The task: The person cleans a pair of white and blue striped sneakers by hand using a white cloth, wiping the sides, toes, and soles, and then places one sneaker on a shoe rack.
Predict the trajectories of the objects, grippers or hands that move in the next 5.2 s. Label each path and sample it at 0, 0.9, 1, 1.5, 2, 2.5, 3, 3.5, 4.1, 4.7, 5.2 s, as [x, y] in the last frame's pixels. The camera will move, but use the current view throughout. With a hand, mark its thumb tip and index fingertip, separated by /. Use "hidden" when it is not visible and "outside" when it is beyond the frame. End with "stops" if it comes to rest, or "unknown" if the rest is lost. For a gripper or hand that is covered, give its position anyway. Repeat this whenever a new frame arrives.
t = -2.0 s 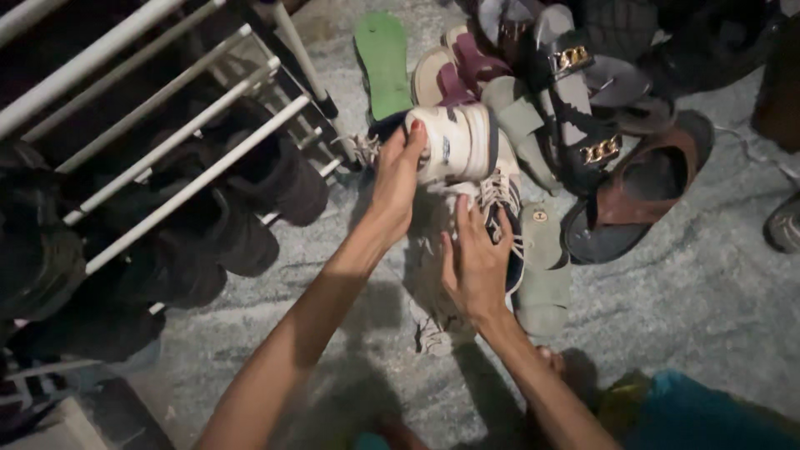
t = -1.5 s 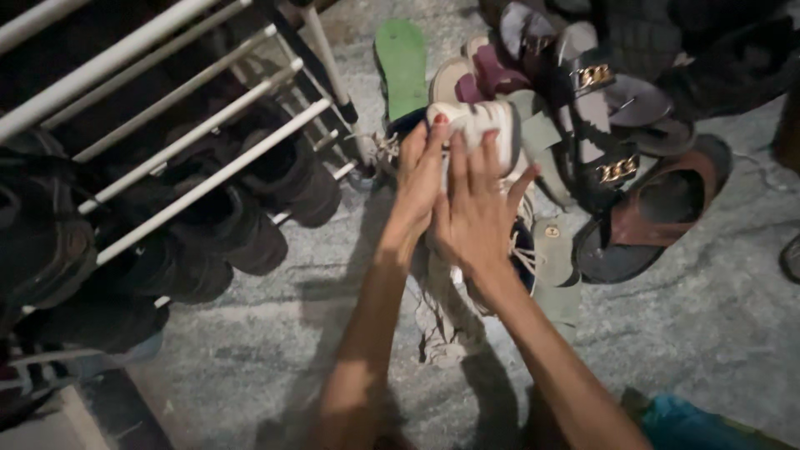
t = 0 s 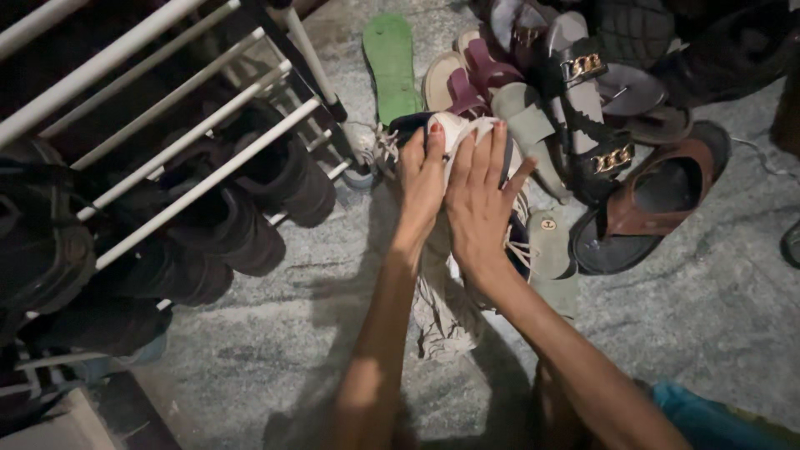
white sneaker with blue stripes: [450, 135] [435, 139] [435, 138] [429, 122] [391, 133] [451, 138] [434, 214] [351, 176] [301, 181] [243, 188] [372, 223]
white cloth: [442, 275] [444, 258] [444, 256] [441, 279] [441, 273] [444, 275] [455, 271] [469, 266] [436, 283] [383, 307] [464, 231]
left hand: [435, 130]/[449, 134] [438, 130]/[456, 130] [438, 130]/[456, 133] [383, 115]/[407, 114] [337, 108]/[361, 99] [404, 108]/[421, 117] [448, 384]/[466, 349] [362, 330]/[386, 315] [331, 333]/[347, 319] [297, 334]/[315, 308] [363, 341]/[368, 337]
right hand: [462, 176]/[472, 136] [453, 205]/[479, 146] [453, 208]/[471, 151] [453, 181]/[449, 153] [449, 242]/[444, 191] [451, 257]/[458, 214] [455, 283]/[452, 260] [488, 239]/[481, 187] [460, 261]/[436, 219] [370, 267]/[337, 231] [524, 190]/[481, 142]

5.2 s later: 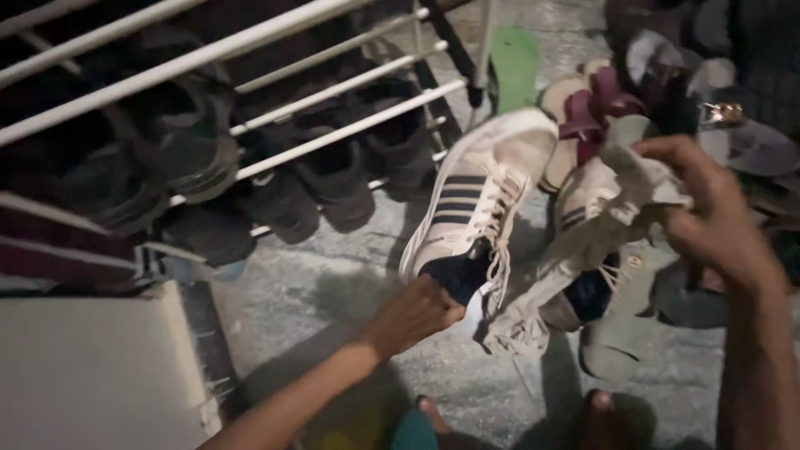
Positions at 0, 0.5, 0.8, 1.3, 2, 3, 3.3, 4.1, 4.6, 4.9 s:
white sneaker with blue stripes: [478, 210] [448, 220] [442, 218] [446, 212] [445, 232] [447, 235] [448, 231] [445, 221] [444, 213] [450, 209]
white cloth: [588, 238] [588, 253] [545, 257] [517, 266] [516, 285] [504, 294] [501, 296] [509, 280] [509, 292] [511, 268]
left hand: [438, 316]/[443, 313] [415, 289]/[428, 275] [437, 302]/[420, 265] [439, 216]/[453, 229] [460, 250]/[463, 253] [458, 245]/[459, 248] [459, 242]/[454, 241] [446, 231]/[445, 225] [441, 219]/[460, 223] [442, 217]/[459, 226]
right hand: [668, 214]/[639, 156] [658, 222]/[639, 201] [587, 234]/[587, 201] [523, 213]/[529, 206] [491, 231]/[487, 190] [504, 238]/[511, 207] [497, 248]/[509, 212] [497, 265]/[493, 225] [493, 249]/[473, 209] [464, 278]/[440, 241]

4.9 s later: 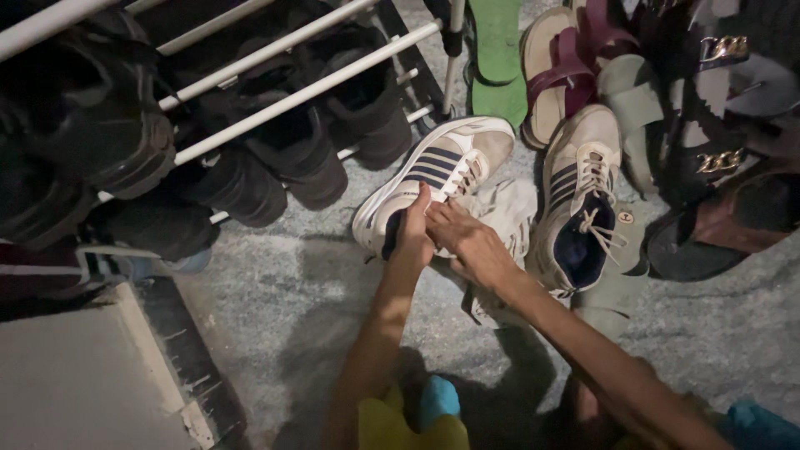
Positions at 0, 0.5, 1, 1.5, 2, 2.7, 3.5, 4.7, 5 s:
white cloth: [502, 238] [496, 251] [500, 257] [501, 257] [502, 255] [502, 253] [507, 261] [505, 263] [514, 258]
left hand: [424, 189]/[442, 196] [422, 194]/[435, 185] [410, 191]/[443, 193] [412, 186]/[452, 190] [414, 187]/[451, 192] [411, 190]/[448, 185] [449, 197]/[442, 182] [464, 213]/[443, 194] [450, 195]/[435, 196]
right hand: [454, 252]/[426, 216] [497, 194]/[481, 169] [442, 227]/[431, 197] [437, 212]/[445, 204] [439, 205]/[453, 201] [487, 150]/[494, 162] [497, 171]/[505, 176] [485, 177]/[479, 162] [484, 185]/[483, 166]

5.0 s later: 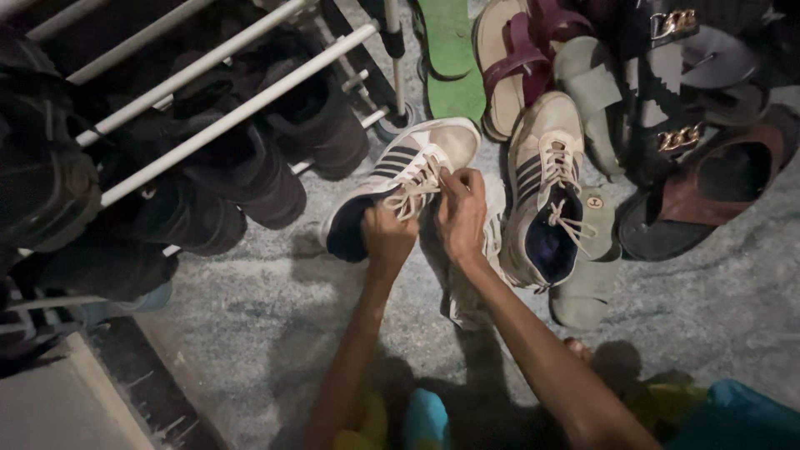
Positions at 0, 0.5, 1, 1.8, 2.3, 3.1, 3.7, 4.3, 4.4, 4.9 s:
white cloth: [481, 260] [482, 252] [474, 254] [477, 268] [477, 265] [484, 236] [470, 261] [483, 250] stops
left hand: [415, 202]/[399, 204] [400, 190]/[409, 193] [406, 190]/[415, 192] [396, 181]/[413, 173] [402, 198]/[416, 186] [400, 206]/[402, 182] [406, 211]/[413, 190] [409, 201]/[421, 191] [406, 200]/[419, 186] [413, 202]/[424, 190]
right hand: [445, 189]/[442, 170] [426, 242]/[407, 212] [460, 185]/[446, 160] [424, 214]/[408, 203] [438, 207]/[423, 194] [417, 220]/[416, 217] [455, 185]/[457, 182] [442, 234]/[450, 186] [439, 227]/[440, 181] [444, 225]/[444, 172]

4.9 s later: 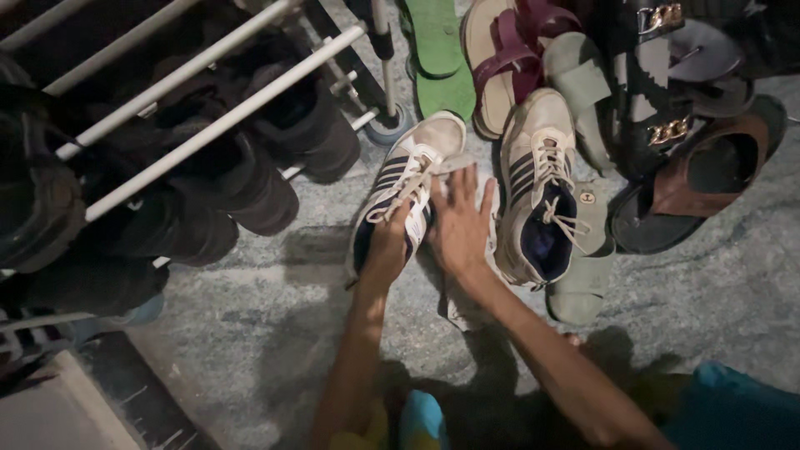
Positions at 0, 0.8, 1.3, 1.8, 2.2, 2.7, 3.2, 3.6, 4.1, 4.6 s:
white cloth: [472, 247] [467, 250] [465, 248] [471, 258] [471, 257] [470, 264] [474, 264] [471, 255] [472, 264] [469, 267]
left hand: [405, 203]/[415, 191] [404, 203]/[417, 190] [400, 214]/[406, 196] [409, 218]/[410, 197] [407, 206]/[418, 195] [407, 210]/[413, 196] [408, 222]/[413, 205] [404, 205]/[409, 199] [407, 208]/[415, 197] [402, 215]/[408, 203]
right hand: [437, 226]/[435, 173] [447, 213]/[436, 165] [476, 214]/[484, 218] [453, 209]/[449, 170] [459, 218]/[456, 177] [455, 188]/[452, 170] [442, 175]/[434, 160] [454, 172]/[439, 161] [433, 165]/[422, 150] [424, 193]/[408, 177]

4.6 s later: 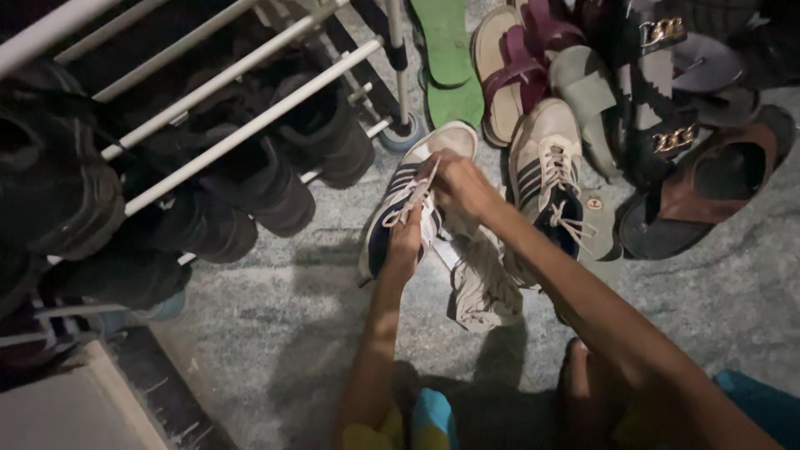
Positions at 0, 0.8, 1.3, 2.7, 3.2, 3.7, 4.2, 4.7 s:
white sneaker with blue stripes: [412, 198] [421, 188] [350, 141] [155, 98] stops
white cloth: [481, 265] [479, 258] [485, 257] [485, 257] [485, 257] [485, 257] [485, 257] [483, 299]
left hand: [416, 215]/[421, 203] [413, 248]/[430, 221] [403, 185]/[371, 146] [164, 166]/[125, 135] [169, 155]/[105, 116] [370, 147]/[365, 99] [492, 207]/[502, 178] [489, 191]/[494, 171]
right hand: [439, 192]/[423, 176] [498, 242]/[481, 194] [402, 325]/[413, 233] [186, 168]/[181, 129] [230, 171]/[183, 92] [393, 179]/[390, 99] [583, 220]/[585, 203] [469, 272]/[454, 236]

